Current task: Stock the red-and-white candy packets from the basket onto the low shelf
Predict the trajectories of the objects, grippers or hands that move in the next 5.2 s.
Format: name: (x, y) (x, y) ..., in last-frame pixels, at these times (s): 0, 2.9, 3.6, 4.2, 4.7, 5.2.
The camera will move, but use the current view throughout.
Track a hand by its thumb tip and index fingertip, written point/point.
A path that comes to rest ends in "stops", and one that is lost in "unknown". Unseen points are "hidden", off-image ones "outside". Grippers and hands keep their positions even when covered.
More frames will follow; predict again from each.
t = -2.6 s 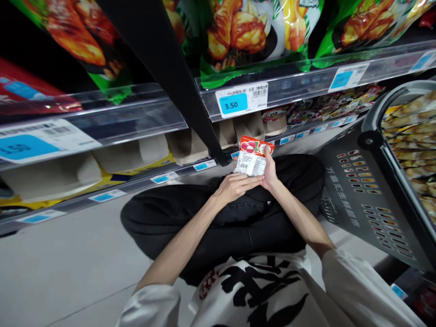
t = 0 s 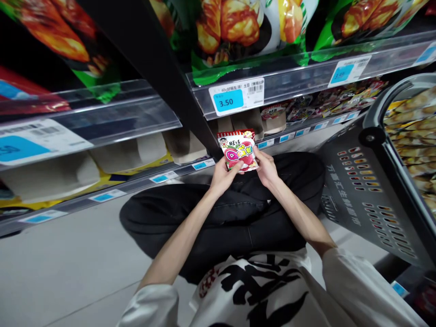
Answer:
red-and-white candy packet: (238, 151) (276, 121) (273, 115) hidden hidden hidden
left hand: (243, 161)/(240, 156) (267, 148)/(271, 136) (266, 148)/(269, 134) (267, 149)/(270, 141) (267, 153)/(271, 139) (234, 177)/(240, 179)

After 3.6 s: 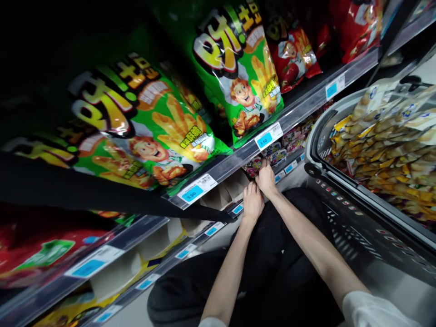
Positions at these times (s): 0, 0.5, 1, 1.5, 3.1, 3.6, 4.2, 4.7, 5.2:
red-and-white candy packet: hidden hidden hidden hidden hidden (382, 162) (307, 199) (266, 232) (240, 203)
left hand: (260, 194)/(259, 181) (261, 195)/(261, 186) (262, 198)/(262, 184) (241, 232)/(248, 231) (245, 227)/(252, 226) (247, 225)/(254, 222) (246, 224)/(253, 221) (254, 248)/(264, 224) (250, 215)/(247, 208)
right hand: (257, 172)/(259, 163) (258, 167)/(251, 163) (255, 170)/(253, 171) (253, 179)/(253, 177) unknown

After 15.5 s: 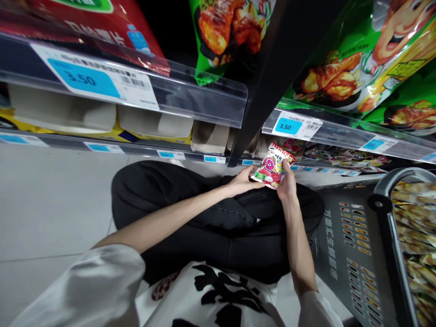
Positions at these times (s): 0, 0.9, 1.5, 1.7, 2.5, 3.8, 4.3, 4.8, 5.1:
left hand: (267, 185)/(262, 173) (263, 185)/(262, 172) (259, 178)/(267, 169) (258, 177)/(268, 164) (268, 179)/(271, 183) (269, 186)/(270, 191) (266, 181)/(265, 189) (261, 179)/(262, 186) (260, 179)/(252, 192)
right hand: (283, 159)/(277, 158) (282, 158)/(279, 160) (284, 159)/(277, 157) (294, 157)/(278, 155) (288, 161)/(290, 163) (293, 161)/(294, 165) (291, 159)/(288, 160) (288, 158)/(281, 159) (288, 159)/(281, 160)

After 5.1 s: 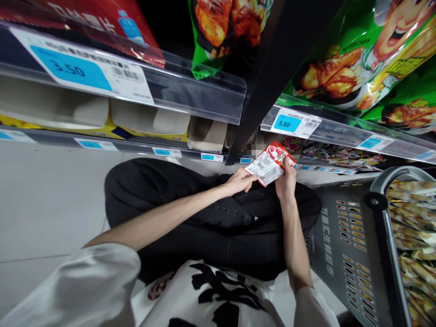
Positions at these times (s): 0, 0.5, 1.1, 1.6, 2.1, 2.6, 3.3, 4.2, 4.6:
left hand: (259, 177)/(250, 190) (259, 178)/(253, 193) (257, 176)/(252, 194) (257, 175)/(254, 195) (256, 175)/(252, 196) (256, 175)/(252, 196) (257, 178)/(252, 200) (259, 181)/(257, 156) (260, 174)/(265, 163)
right hand: (286, 157)/(279, 158) (289, 156)/(281, 158) (289, 156)/(281, 158) (288, 157)/(281, 158) (287, 157)/(280, 158) (286, 157)/(279, 158) (285, 158)/(279, 158) (289, 158)/(283, 157) (295, 157)/(283, 155)

